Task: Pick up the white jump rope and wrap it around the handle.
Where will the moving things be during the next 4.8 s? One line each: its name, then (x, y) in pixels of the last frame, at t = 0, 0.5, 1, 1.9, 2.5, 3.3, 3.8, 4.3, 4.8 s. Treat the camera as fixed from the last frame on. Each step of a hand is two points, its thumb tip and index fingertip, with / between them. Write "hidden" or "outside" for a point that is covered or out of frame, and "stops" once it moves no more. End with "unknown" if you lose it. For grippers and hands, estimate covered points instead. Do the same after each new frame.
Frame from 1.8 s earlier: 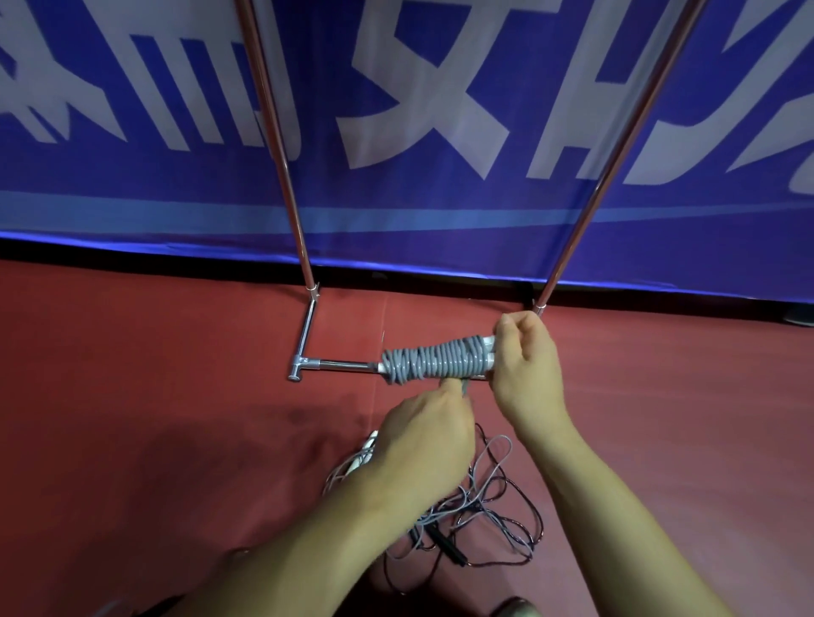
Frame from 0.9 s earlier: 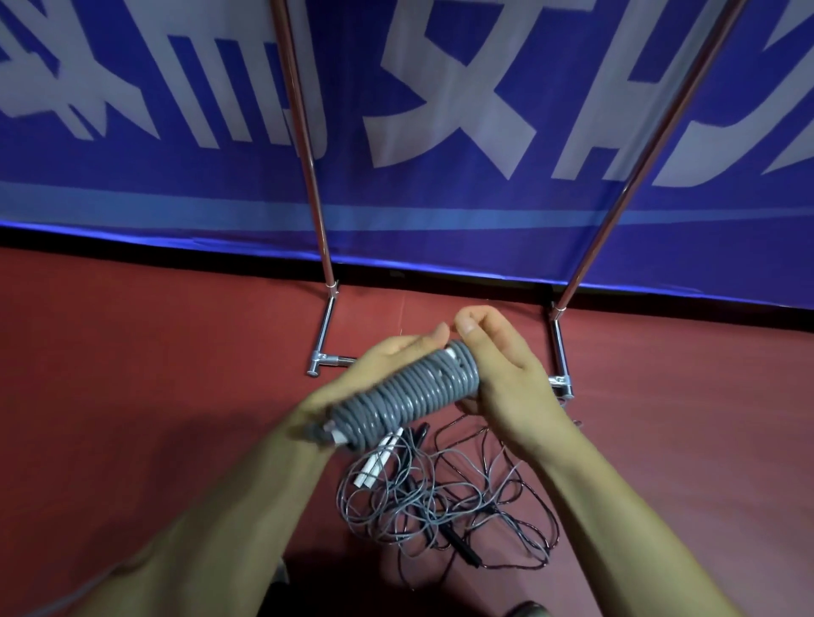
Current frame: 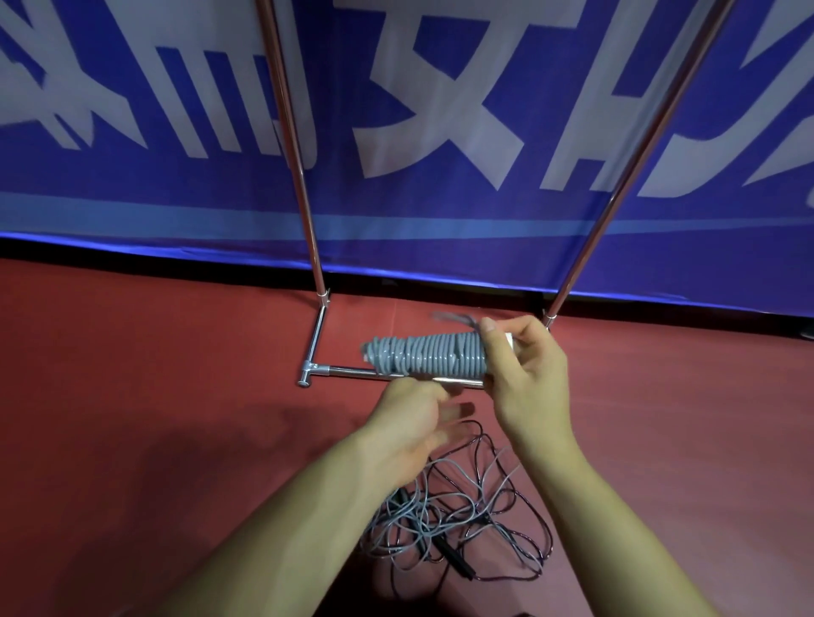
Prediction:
white-handled jump rope with gray cord: (435, 354) (370, 347) (390, 343) (376, 340) (365, 336) (369, 340) (371, 342) (374, 341) (382, 344)
left hand: (449, 401)/(463, 385) (390, 333)/(405, 353) (426, 344)/(437, 337) (409, 334)/(392, 335) (393, 328)/(377, 326) unknown
right hand: (484, 319)/(489, 342) (402, 369)/(424, 385) (416, 348)/(415, 352) (442, 364)/(428, 369) (420, 368)/(408, 347) unknown

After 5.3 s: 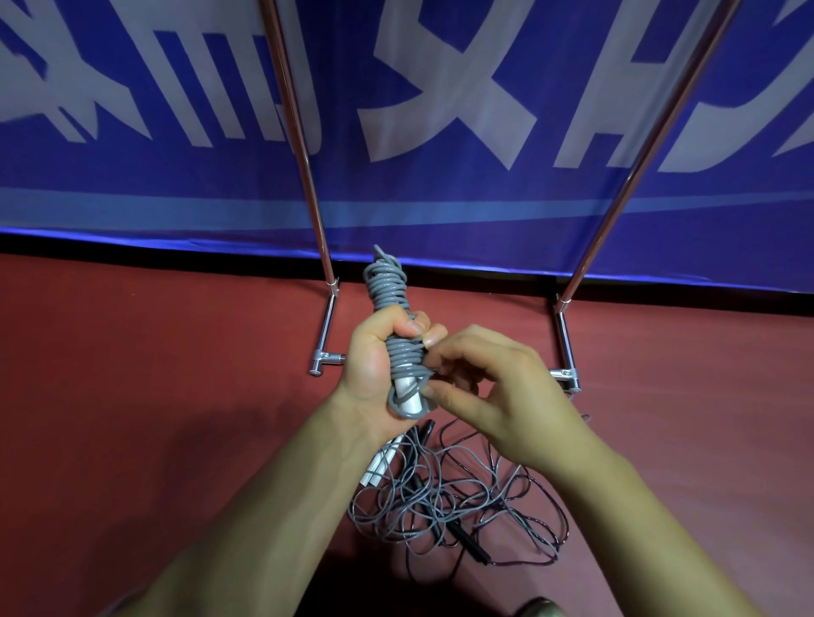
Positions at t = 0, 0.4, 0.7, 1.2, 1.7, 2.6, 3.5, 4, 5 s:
white-handled jump rope with gray cord: (398, 335) (395, 338) (419, 348) (415, 343) (392, 328) (412, 340) (433, 358) (420, 323) outside
left hand: (424, 330)/(415, 333) (426, 335)/(411, 338) (448, 350)/(425, 341) (446, 342)/(432, 345) (422, 322)/(404, 325) (440, 346)/(432, 343) (464, 379)/(453, 375) (466, 325)/(447, 339) outside
right hand: (423, 390)/(426, 368) (414, 401)/(415, 377) (427, 410)/(447, 400) (442, 379)/(448, 377) (421, 373)/(423, 374) (437, 358)/(451, 353) (482, 371)/(488, 387) (418, 389)/(409, 339) outside

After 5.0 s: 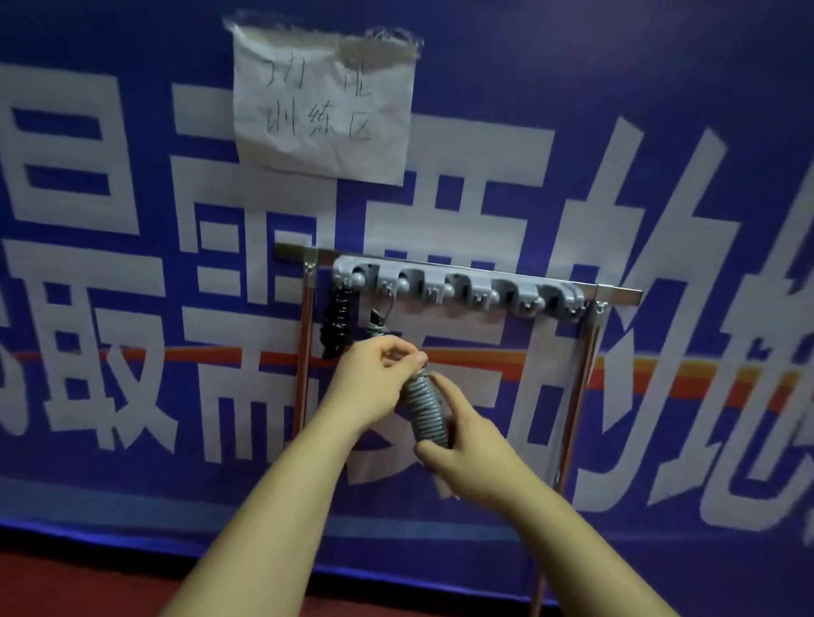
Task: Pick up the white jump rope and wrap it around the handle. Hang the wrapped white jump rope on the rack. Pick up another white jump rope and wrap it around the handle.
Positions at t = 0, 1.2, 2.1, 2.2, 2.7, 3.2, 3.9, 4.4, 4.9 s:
white-handled jump rope with gray cord: (426, 410) (447, 322) (403, 552) stops
left hand: (423, 353)/(423, 358) (428, 298)/(431, 303) outside outside outside outside outside outside outside
right hand: (418, 440)/(426, 364) (439, 341)/(440, 291) outside outside outside outside outside outside outside

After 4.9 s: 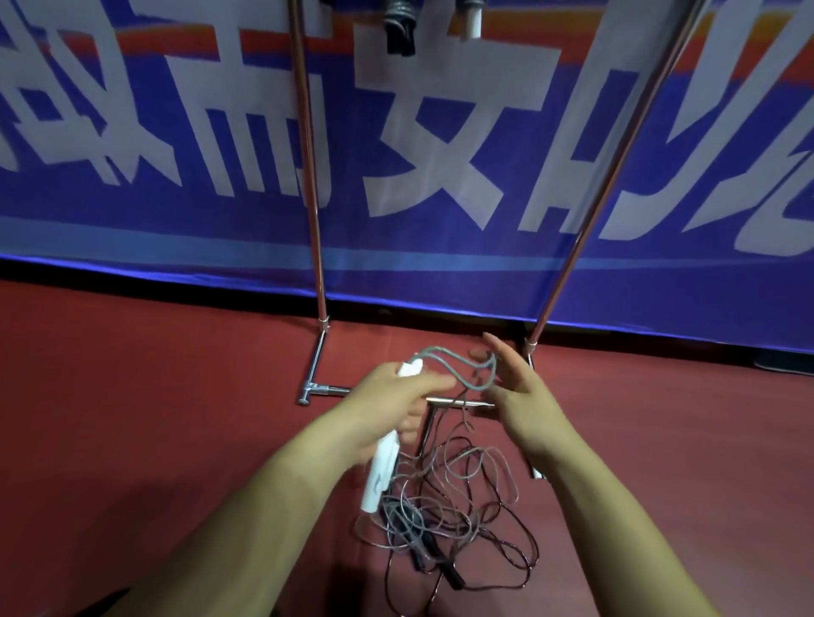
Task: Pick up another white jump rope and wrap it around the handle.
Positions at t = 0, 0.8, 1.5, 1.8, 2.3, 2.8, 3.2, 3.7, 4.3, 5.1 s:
white-handled jump rope with gray cord: (392, 435) (450, 396) (440, 405) (451, 412) (464, 380) (468, 401) (475, 391) (473, 385) (456, 437) (467, 441)
left hand: (453, 384)/(429, 389) (432, 327)/(447, 354) (415, 325)/(404, 362) (417, 331)/(415, 356) (437, 372)/(443, 392) (396, 360)/(412, 347) (426, 330)/(449, 359) (447, 374)/(438, 403) (458, 372)/(440, 397) (459, 405)/(444, 411)
right hand: (476, 386)/(478, 335) (430, 399)/(421, 382) (429, 424)/(398, 407) (431, 405)/(389, 395) (454, 407)/(430, 347) (462, 430)/(429, 388) (467, 413)/(435, 384) (460, 407)/(435, 361) (472, 472)/(417, 445) (473, 468)/(440, 451)

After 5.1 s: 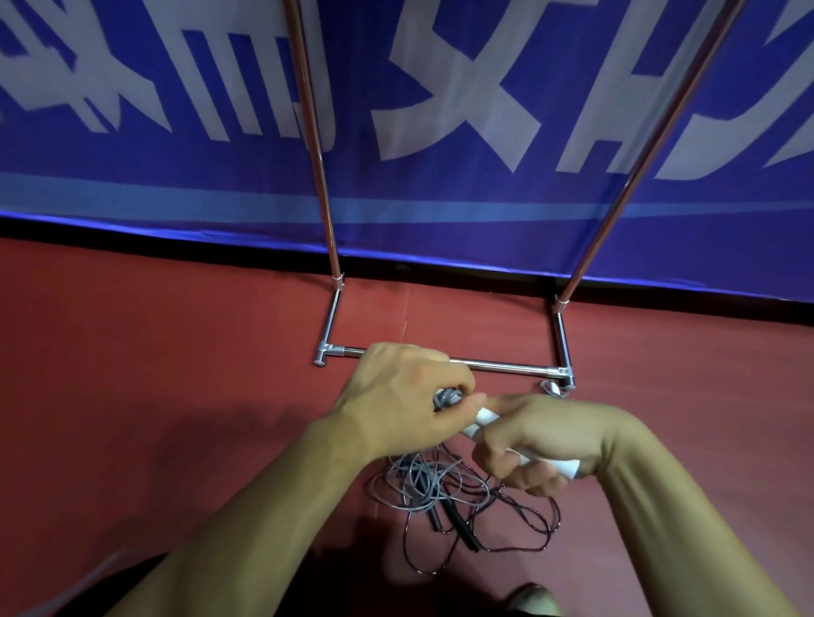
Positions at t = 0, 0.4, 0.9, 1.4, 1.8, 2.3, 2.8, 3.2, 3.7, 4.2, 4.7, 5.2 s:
white-handled jump rope with gray cord: (490, 429) (496, 435) (499, 435) (483, 394) (458, 388) (448, 354) (462, 360) (439, 409) (452, 350) (453, 401) (435, 431) (483, 331)
left hand: (480, 390)/(463, 394) (460, 405)/(467, 407) (470, 409)/(480, 407) (485, 347)/(479, 362) (433, 324)/(431, 342) (452, 303)/(451, 336) (438, 364)/(404, 387) (434, 362)/(418, 371) (439, 325)/(435, 344) (448, 383)/(428, 394) (447, 420)/(434, 400) (466, 352)/(461, 385)
right hand: (496, 464)/(457, 444) (505, 470)/(434, 442) (507, 473)/(444, 433) (468, 423)/(437, 386) (443, 397)/(417, 373) (436, 387)/(438, 327) (456, 378)/(444, 314) (448, 430)/(413, 368) (454, 387)/(446, 301) (443, 409)/(423, 348) (473, 464)/(471, 448) (479, 361)/(488, 290)

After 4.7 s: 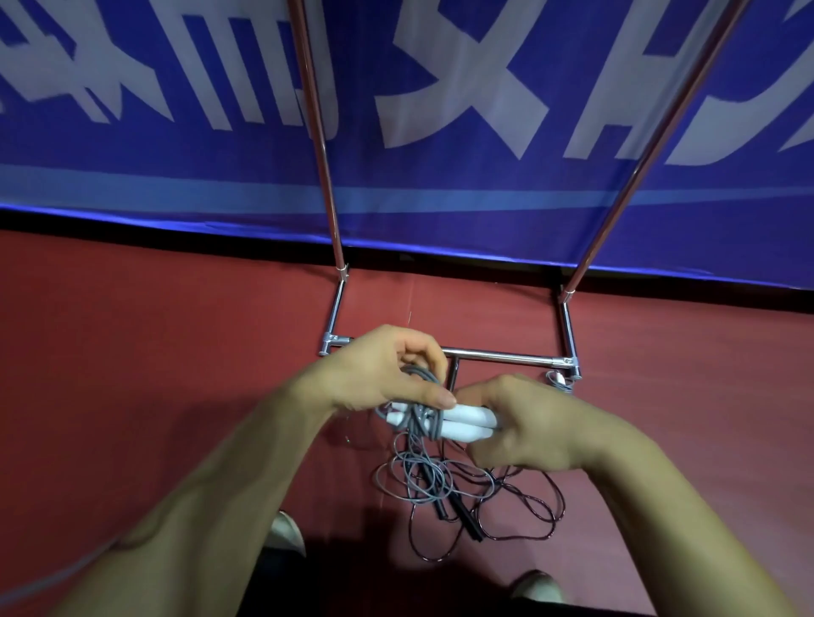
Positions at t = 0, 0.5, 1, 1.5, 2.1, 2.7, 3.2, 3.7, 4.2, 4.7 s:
white-handled jump rope with gray cord: (441, 420) (489, 320) (449, 412) (487, 307) (456, 411) (454, 348) (511, 307) (507, 304) (481, 328) (445, 417)
left hand: (453, 408)/(440, 389) (472, 341)/(467, 374) (467, 390)/(443, 374) (481, 336)/(472, 362) (472, 384)/(449, 385) (471, 307)/(472, 341) (421, 377)/(439, 383) (402, 403)/(428, 373) (472, 358)/(458, 373) (461, 402)/(455, 396)
right hand: (480, 452)/(478, 437) (485, 350)/(494, 278) (475, 433)/(430, 391) (476, 357)/(480, 263) (477, 439)/(464, 419) (456, 398)/(442, 300) (504, 335)/(518, 270) (500, 334)/(512, 267) (490, 358)/(485, 287) (462, 436)/(464, 422)

